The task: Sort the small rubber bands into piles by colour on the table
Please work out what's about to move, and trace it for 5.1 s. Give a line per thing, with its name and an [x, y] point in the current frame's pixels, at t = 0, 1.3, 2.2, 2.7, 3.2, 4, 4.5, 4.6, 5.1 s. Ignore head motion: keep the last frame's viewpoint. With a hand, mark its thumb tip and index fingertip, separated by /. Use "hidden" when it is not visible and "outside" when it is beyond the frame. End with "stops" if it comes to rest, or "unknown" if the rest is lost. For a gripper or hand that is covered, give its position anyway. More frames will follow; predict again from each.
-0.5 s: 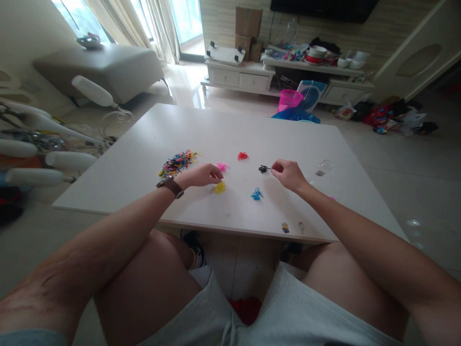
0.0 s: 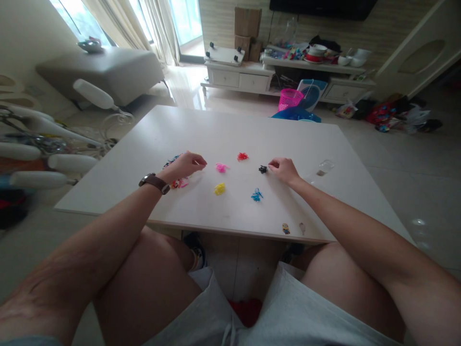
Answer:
left hand: [205, 168]/[205, 167] [195, 169]/[196, 170] [220, 186]/[222, 186] [202, 171]/[202, 168] [188, 179]/[190, 174] [185, 174]/[188, 171] stops
right hand: [270, 166]/[268, 167] [271, 175]/[268, 176] [271, 177]/[269, 179] stops

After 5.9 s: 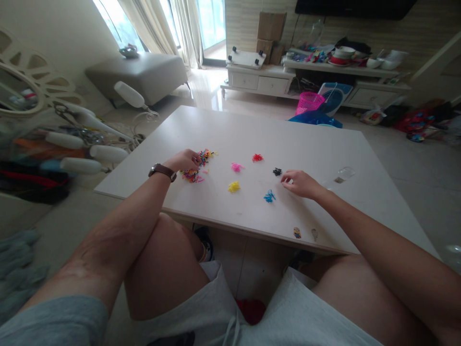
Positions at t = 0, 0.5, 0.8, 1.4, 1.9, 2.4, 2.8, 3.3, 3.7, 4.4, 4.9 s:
black rubber band: hidden hidden [208, 169] [255, 182] [256, 185] [279, 171] hidden hidden hidden hidden hidden
blue rubber band: hidden hidden hidden hidden hidden hidden [254, 184] [256, 187] [257, 189] [273, 196] hidden
left hand: [198, 172]/[202, 166] [198, 171]/[201, 163] [210, 172]/[210, 165] [255, 187]/[256, 180] [255, 185]/[255, 179] [255, 185]/[252, 180] [259, 185]/[253, 181] [261, 186]/[258, 182] [262, 188]/[258, 183] [235, 166]/[229, 160] [238, 163]/[233, 159]
right hand: [284, 183]/[282, 186] [284, 183]/[282, 186] [283, 184]/[282, 187] [263, 198]/[254, 188] [264, 195]/[258, 191] [282, 177]/[277, 171] [277, 179]/[272, 176] [262, 196]/[253, 192] [263, 197]/[254, 195] [278, 199]/[273, 201] [280, 198]/[276, 200]

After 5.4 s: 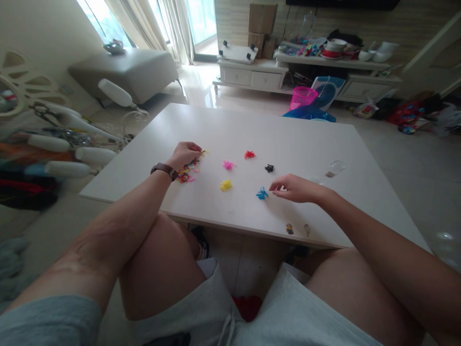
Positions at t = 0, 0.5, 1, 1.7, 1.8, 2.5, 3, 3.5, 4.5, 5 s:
yellow rubber band: hidden hidden hidden [204, 172] [204, 172] [212, 176] [228, 184] hidden hidden hidden
left hand: [205, 156]/[202, 153] [198, 173]/[199, 168] [199, 172]/[201, 167] [203, 171]/[206, 164] [204, 171]/[207, 165] [213, 175]/[217, 170] [228, 183]/[233, 178] [221, 164]/[219, 160] [197, 167]/[196, 163] [189, 175]/[190, 169]

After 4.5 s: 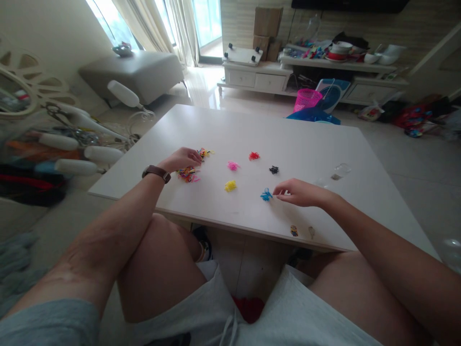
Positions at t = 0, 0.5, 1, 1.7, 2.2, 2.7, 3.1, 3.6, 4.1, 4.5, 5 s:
blue rubber band: hidden hidden hidden hidden hidden hidden [222, 168] [254, 184] [254, 186] [272, 196] hidden
black rubber band: hidden hidden hidden hidden hidden hidden hidden hidden hidden [247, 182] [235, 176]
left hand: [202, 167]/[201, 163] [194, 175]/[195, 169] [192, 173]/[196, 169] [193, 176]/[196, 170] [191, 175]/[197, 168] [195, 172]/[200, 163] [223, 169]/[224, 160] [256, 184]/[255, 176] [255, 185]/[254, 178] [249, 182]/[247, 177] [237, 179]/[236, 172]
right hand: [278, 197]/[275, 200] [277, 199]/[275, 202] [277, 199]/[275, 202] [278, 201]/[275, 203] [278, 201]/[275, 203] [278, 200]/[275, 203] [273, 200]/[270, 202] [264, 204]/[249, 190] [265, 203]/[252, 196] [277, 199]/[274, 202] [277, 201]/[271, 202]

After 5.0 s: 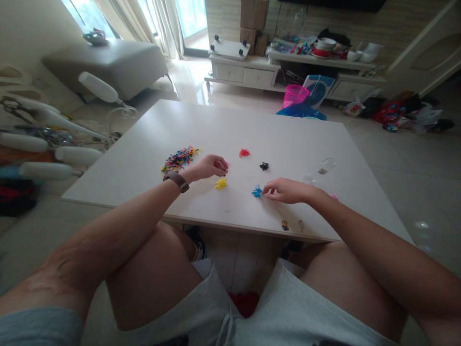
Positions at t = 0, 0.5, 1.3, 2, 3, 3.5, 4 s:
black rubber band: [225, 174] hidden hidden [243, 179] [266, 162] hidden hidden
left hand: [227, 177]/[226, 170] [222, 180]/[223, 174] [220, 179]/[223, 175] [243, 181]/[241, 179] [229, 175]/[231, 175] [227, 179]/[228, 178] [227, 180]/[228, 180]
right hand: [267, 198]/[263, 199] [267, 198]/[263, 199] [267, 198]/[263, 199] [254, 193]/[243, 185] [272, 174]/[265, 166] [255, 195]/[248, 186] [263, 175]/[260, 172]

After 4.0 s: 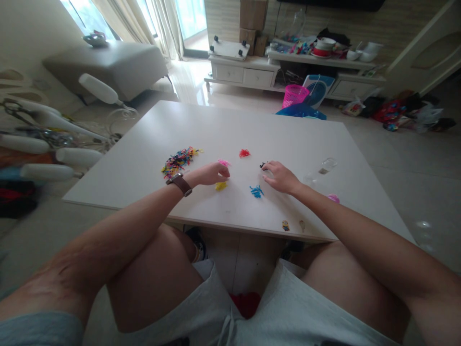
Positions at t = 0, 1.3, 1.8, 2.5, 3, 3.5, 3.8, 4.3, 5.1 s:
left hand: [227, 180]/[228, 181] [186, 167]/[184, 163] [188, 167]/[187, 164] [185, 165]/[187, 164] [190, 166]/[189, 165] [187, 166]/[188, 162] [191, 167]/[191, 163] [190, 171]/[190, 166] [187, 173]/[190, 171]

